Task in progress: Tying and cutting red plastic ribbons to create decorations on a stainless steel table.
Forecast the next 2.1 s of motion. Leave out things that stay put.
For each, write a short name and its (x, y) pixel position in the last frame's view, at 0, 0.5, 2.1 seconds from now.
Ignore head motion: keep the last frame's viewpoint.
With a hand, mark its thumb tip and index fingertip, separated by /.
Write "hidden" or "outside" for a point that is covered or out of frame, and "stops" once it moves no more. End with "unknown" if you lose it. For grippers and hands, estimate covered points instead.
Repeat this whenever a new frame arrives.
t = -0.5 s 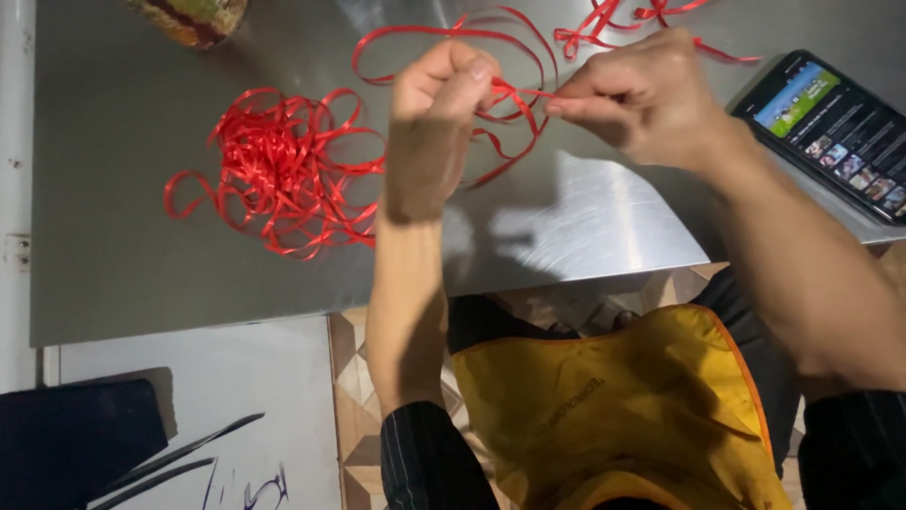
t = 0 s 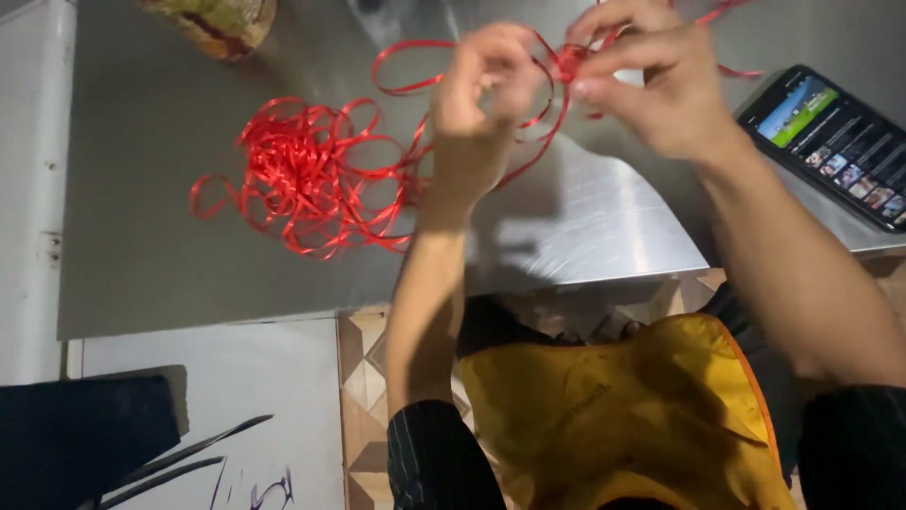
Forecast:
red ribbon strand with a bow knot: (563, 65) (597, 77) (593, 112)
left hand: (548, 87)/(537, 73) (599, 107)/(610, 109) (543, 162)/(546, 161)
right hand: (574, 96)/(582, 81) (630, 39)/(613, 32) (868, 289)/(867, 243)

